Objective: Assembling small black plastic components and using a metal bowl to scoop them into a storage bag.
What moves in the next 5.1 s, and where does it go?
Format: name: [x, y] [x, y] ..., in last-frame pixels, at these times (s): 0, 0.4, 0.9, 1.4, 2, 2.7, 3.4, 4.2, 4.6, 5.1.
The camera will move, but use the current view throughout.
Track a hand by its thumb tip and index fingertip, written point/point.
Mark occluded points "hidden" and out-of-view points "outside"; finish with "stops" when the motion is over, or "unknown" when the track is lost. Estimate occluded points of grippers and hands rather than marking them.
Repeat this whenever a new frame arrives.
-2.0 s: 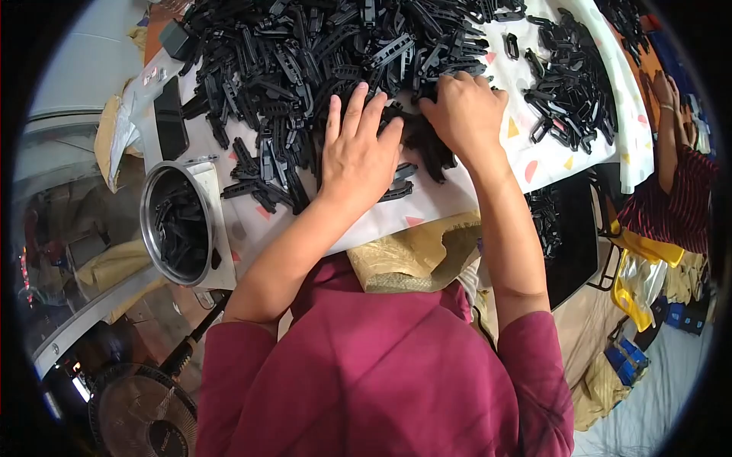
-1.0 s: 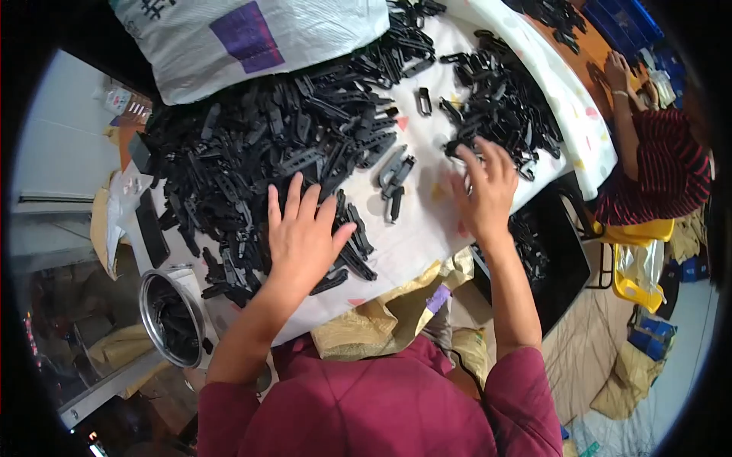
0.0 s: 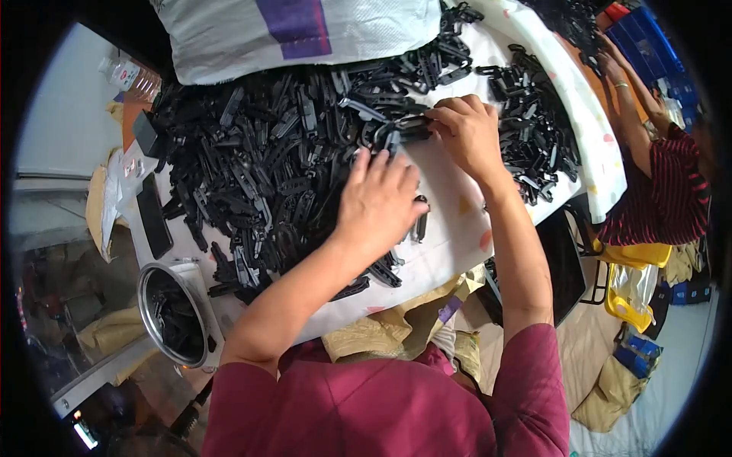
left hand: [419, 206]/[412, 169] [376, 158]/[374, 156] [371, 197]/[370, 196] [383, 192]/[367, 156] [374, 167]/[374, 144] [339, 139]/[335, 119] [508, 176]/[511, 126] [389, 181]/[383, 172] [406, 186]/[405, 163] [413, 162]/[409, 159]
right hand: [440, 125]/[433, 113] [439, 130]/[434, 128] [427, 150]/[413, 141] [411, 135]/[397, 123] [438, 140]/[435, 131] [418, 154]/[417, 142] [559, 131]/[564, 127] [459, 114]/[451, 98] [411, 93]/[412, 89] [405, 92]/[420, 86]

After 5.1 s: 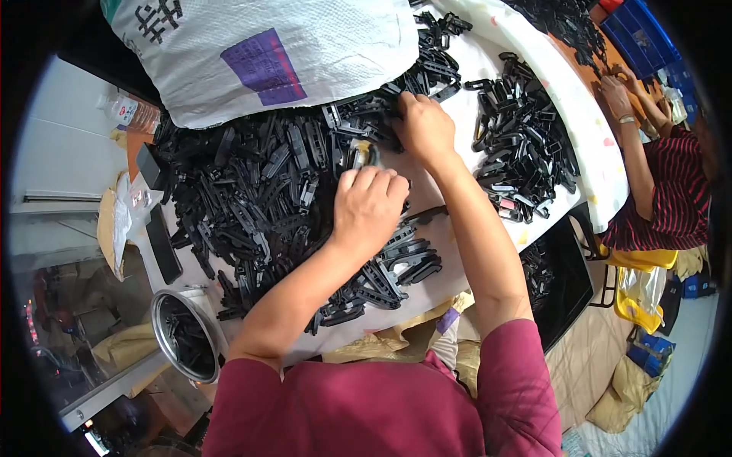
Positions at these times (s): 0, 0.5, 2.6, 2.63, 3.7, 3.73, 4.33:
left hand: [401, 192]/[396, 189] [482, 187]/[472, 131] [416, 212]/[404, 166] stops
right hand: [393, 118]/[407, 110] [514, 120]/[520, 115] [408, 87]/[419, 75] [401, 95]/[413, 75] [451, 92]/[450, 87] [449, 90]/[446, 85] [431, 59]/[434, 46]

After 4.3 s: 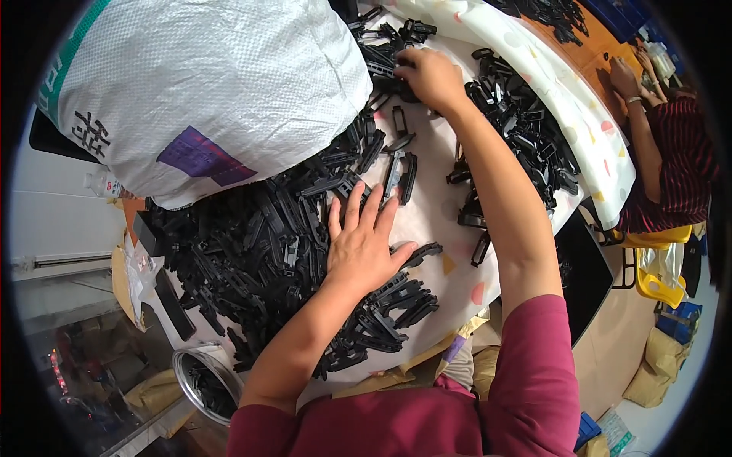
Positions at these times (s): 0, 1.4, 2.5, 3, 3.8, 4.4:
white tablecloth with colorful shapes: [454, 260] [454, 260] [454, 260] [454, 260] [445, 245] [451, 263]
right hand: [401, 74]/[402, 57] [398, 80]/[395, 72] [333, 43]/[346, 35] [425, 51]/[424, 41] [421, 24]/[429, 17] [407, 160]/[400, 135]

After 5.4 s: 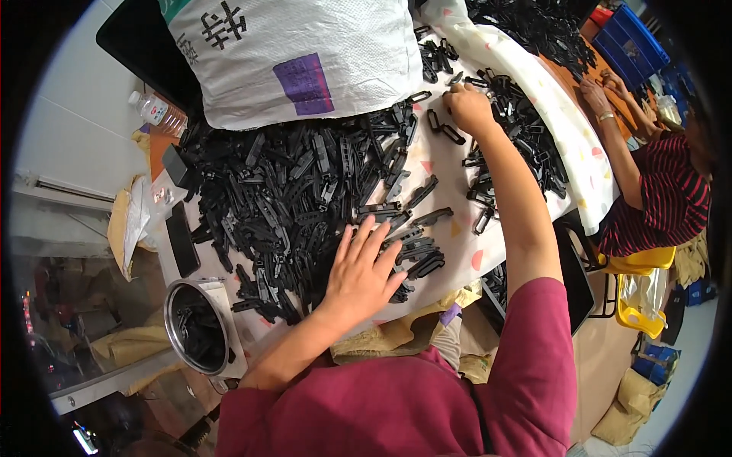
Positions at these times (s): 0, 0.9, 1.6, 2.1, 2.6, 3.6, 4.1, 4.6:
round metal bowl: [197, 327] [197, 327] [197, 327] [197, 327] [197, 327] [203, 320] [285, 300] [489, 325]
yellow woven sack with purple patch: [400, 327] [400, 327] [400, 327] [400, 327] [400, 327] [400, 327] [400, 327] [418, 321]
left hand: [402, 274]/[395, 243] [363, 306]/[361, 284] [369, 305]/[369, 283] [365, 291]/[362, 269] [344, 319]/[332, 297] [209, 353]/[193, 353] [236, 343]/[232, 326] [411, 323]/[410, 313]
right hand: [459, 104]/[456, 104] [441, 104]/[442, 101] [481, 109]/[482, 106] [433, 211]/[436, 182] [458, 229]/[451, 217] [414, 252]/[411, 230] [357, 317]/[350, 287] [513, 354]/[514, 334]

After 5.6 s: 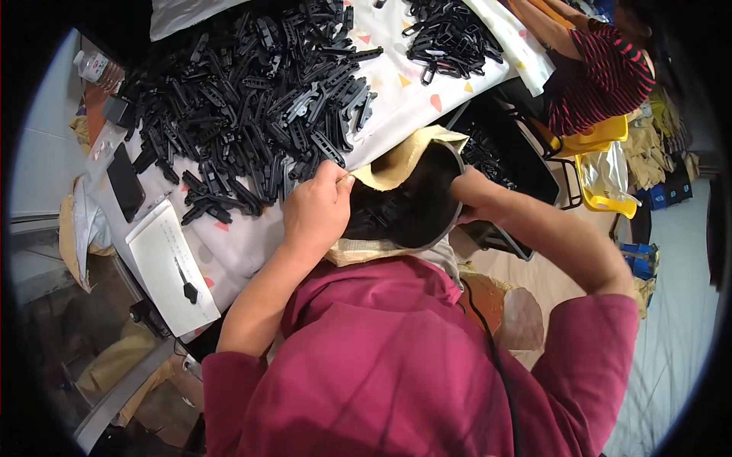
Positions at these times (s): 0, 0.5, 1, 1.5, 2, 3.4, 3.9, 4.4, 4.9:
round metal bowl: [406, 200] [512, 189] [555, 318] [490, 334] [532, 296] hidden hidden hidden hidden
yellow woven sack with purple patch: [395, 206] [390, 218] [405, 174] stops
yellow woven sack with clear liner: [483, 295] [483, 295] [464, 298] [481, 307] [492, 280] [478, 256] [479, 248] stops
left hand: [349, 177]/[339, 179] [386, 194]/[379, 178] [478, 303]/[477, 301] [468, 306]/[464, 302] [485, 316]/[484, 310] [479, 299]/[474, 292] [455, 93]/[434, 38] [462, 73]/[444, 26] [435, 33]/[422, 8]
right hand: [444, 192]/[430, 185] [540, 212]/[537, 184] [533, 363]/[558, 332] [498, 368]/[503, 366] [547, 303]/[549, 297] [498, 278]/[517, 269] [465, 281]/[488, 261] [460, 301]/[479, 287] [524, 96]/[532, 75]

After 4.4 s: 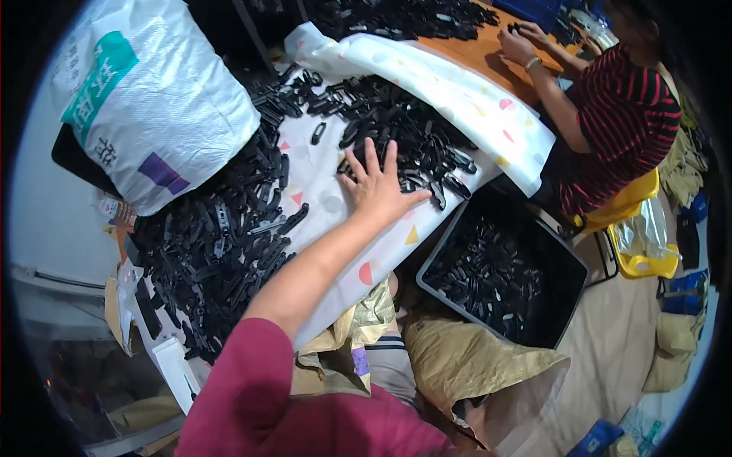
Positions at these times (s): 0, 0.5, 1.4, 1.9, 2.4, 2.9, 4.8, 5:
heap of black plastic loop frames: [400, 135] [400, 135] [397, 140] [410, 143] [391, 140] [392, 132] [338, 97] [335, 96]
left hand: [422, 194]/[390, 140] [375, 159]/[356, 127] [344, 133]/[351, 115] [383, 119]/[388, 104] [320, 119]/[324, 108] [390, 225]/[407, 193] [355, 131]/[335, 97] [362, 143]/[343, 99]
right hand: [469, 407]/[492, 392] [493, 217]/[503, 177] [490, 87]/[485, 89] [482, 94]/[476, 91] [487, 91]/[466, 82] [479, 114]/[470, 106] [352, 66]/[355, 54] [406, 94]/[407, 80]

